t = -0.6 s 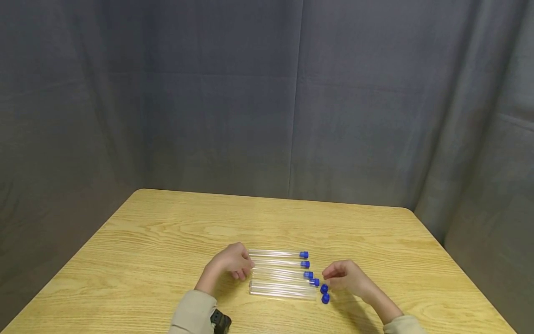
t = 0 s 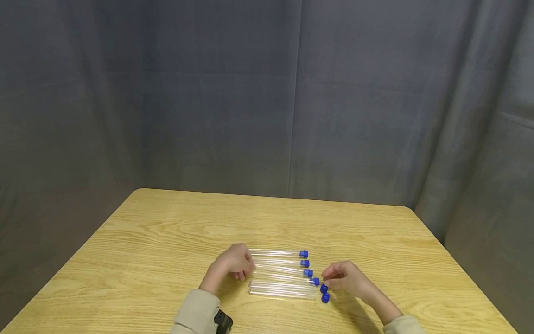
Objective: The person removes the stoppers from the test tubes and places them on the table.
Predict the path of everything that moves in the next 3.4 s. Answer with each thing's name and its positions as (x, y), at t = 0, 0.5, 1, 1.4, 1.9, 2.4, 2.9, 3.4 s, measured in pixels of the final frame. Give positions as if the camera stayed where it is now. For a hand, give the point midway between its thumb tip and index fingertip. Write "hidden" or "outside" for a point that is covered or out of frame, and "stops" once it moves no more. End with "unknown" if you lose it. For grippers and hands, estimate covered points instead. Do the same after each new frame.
clear test tube: (283, 278) (283, 278) (283, 278) (283, 278) (283, 277) (283, 275) (284, 271) (292, 258)
blue stopper: (315, 281) (315, 281) (315, 281) (315, 282) (315, 281) (315, 279) (317, 279) (328, 263)
left hand: (255, 264) (257, 267) (257, 270) (257, 269) (258, 267) (260, 263) (262, 260) (267, 249)
right hand: (321, 273) (320, 275) (320, 276) (321, 275) (321, 275) (320, 273) (321, 263) (329, 244)

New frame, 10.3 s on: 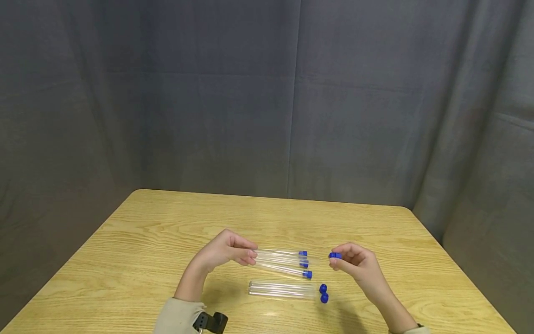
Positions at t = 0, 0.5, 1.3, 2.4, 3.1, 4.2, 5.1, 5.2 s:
clear test tube: (287, 258) (285, 261) (284, 265) (283, 271) (282, 274) (283, 278) stops
left hand: (258, 246) (258, 249) (258, 250) (258, 255) (258, 263) (259, 269) stops

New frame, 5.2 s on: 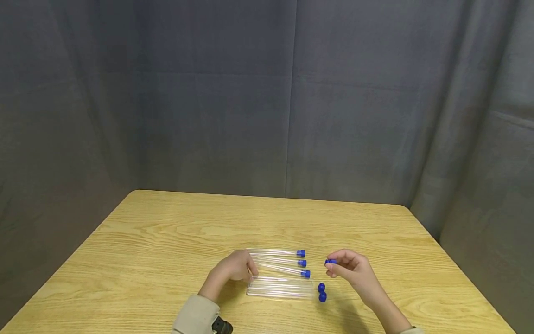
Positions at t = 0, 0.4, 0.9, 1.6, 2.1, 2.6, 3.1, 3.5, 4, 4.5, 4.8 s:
blue stopper: (330, 262) (331, 263) (331, 263) (331, 265) (328, 263) (325, 263) (322, 268) (320, 274) (320, 277) stops
left hand: (256, 272) (257, 272) (257, 272) (256, 269) (255, 261) (254, 260) (256, 257) (256, 255) stops
right hand: (325, 257) (325, 258) (326, 259) (324, 261) (322, 257) (319, 258) (318, 262) (317, 268) stops

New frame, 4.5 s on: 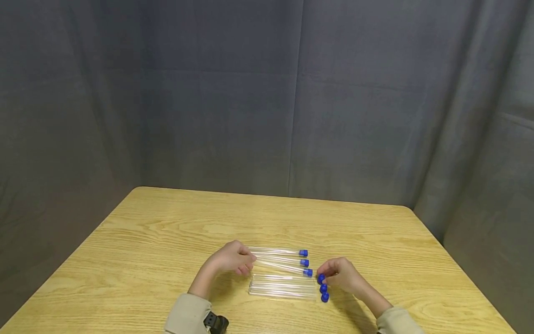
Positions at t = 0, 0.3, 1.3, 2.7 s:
left hand: (258, 253) (257, 251) (261, 241) (262, 249)

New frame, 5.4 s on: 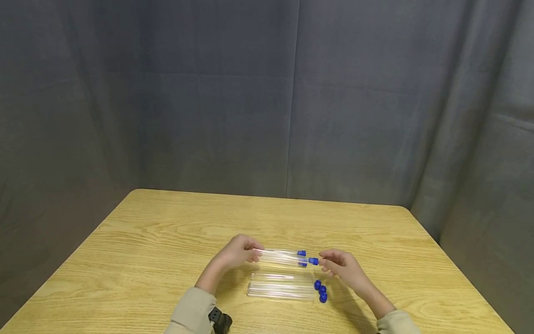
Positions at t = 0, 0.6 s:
clear test tube: (283, 256) (289, 246)
blue stopper: (314, 261) (322, 248)
right hand: (318, 252) (326, 239)

